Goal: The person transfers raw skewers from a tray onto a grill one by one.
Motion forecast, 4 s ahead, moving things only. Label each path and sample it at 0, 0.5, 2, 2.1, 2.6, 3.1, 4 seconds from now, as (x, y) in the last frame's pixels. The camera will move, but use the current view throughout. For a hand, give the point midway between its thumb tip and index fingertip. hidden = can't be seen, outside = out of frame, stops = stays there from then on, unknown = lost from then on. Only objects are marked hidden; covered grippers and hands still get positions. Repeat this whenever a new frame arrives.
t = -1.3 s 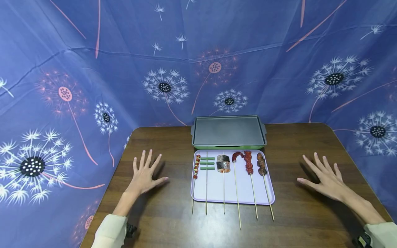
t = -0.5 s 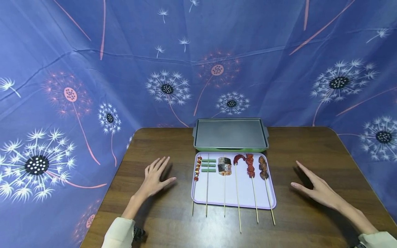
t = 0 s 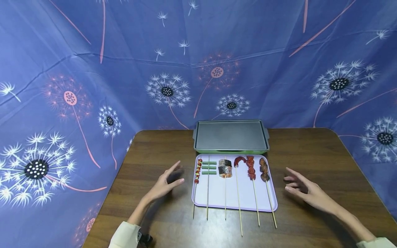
brown meat skewer: (265, 174) (265, 174) (265, 174) (265, 174) (264, 173) (272, 170) (282, 156)
left hand: (184, 172) (193, 184) (196, 190) stops
right hand: (292, 180) (285, 196) (277, 210) (278, 210) (279, 210) (286, 208) (294, 193)

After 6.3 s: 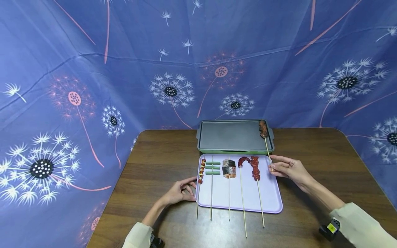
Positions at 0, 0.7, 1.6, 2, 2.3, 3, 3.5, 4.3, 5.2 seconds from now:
red meat skewer: (256, 174) (256, 174) (256, 174) (256, 174) (256, 174) (255, 173) (256, 171) (257, 171) (257, 160)
right hand: (275, 163) (287, 175) (276, 207) (274, 209) (270, 212) (266, 213) (271, 211) (275, 213) (276, 205)

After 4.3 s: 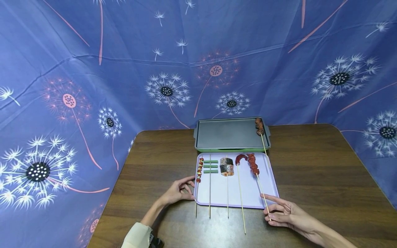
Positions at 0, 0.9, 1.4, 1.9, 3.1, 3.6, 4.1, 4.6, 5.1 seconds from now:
red meat skewer: (254, 168) (253, 157) (252, 145) (250, 138) (249, 131) stops
right hand: (272, 209) (273, 200) (268, 185) (261, 170) (260, 162) (263, 170) (255, 201) (250, 215) (246, 214)

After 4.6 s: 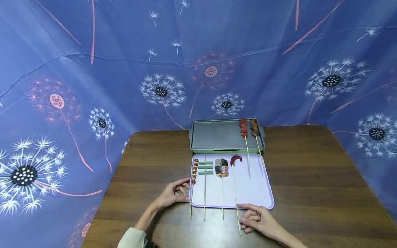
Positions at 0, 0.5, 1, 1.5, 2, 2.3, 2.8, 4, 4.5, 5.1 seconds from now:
curved red octopus tentacle skewer: (233, 163) (232, 163) (232, 163) (232, 162) (230, 163) (224, 161) (217, 154) (227, 130) (228, 127) (228, 127)
right hand: (245, 216) (241, 215) (239, 217) (244, 218) (245, 221) (244, 223) (238, 215) (239, 177) (237, 168) (235, 165)

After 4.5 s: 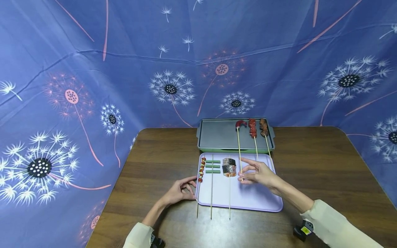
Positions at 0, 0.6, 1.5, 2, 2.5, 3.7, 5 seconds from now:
left hand: (200, 189) (200, 189) (200, 190) (200, 190) (200, 190) (201, 201) (197, 204)
right hand: (245, 168) (243, 165) (247, 171) (256, 186) (267, 194) (286, 192) (286, 192)

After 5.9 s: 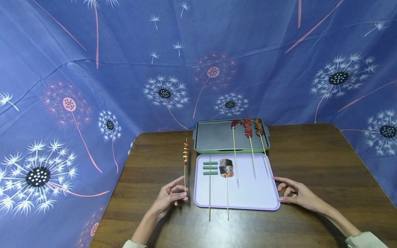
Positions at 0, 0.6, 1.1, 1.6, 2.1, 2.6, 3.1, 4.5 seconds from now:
thin red and yellow mixed skewer: (185, 157) (196, 141) (199, 137) stops
left hand: (188, 188) (199, 168) (202, 164) (203, 161) (202, 159) (200, 160) (198, 174) (214, 209)

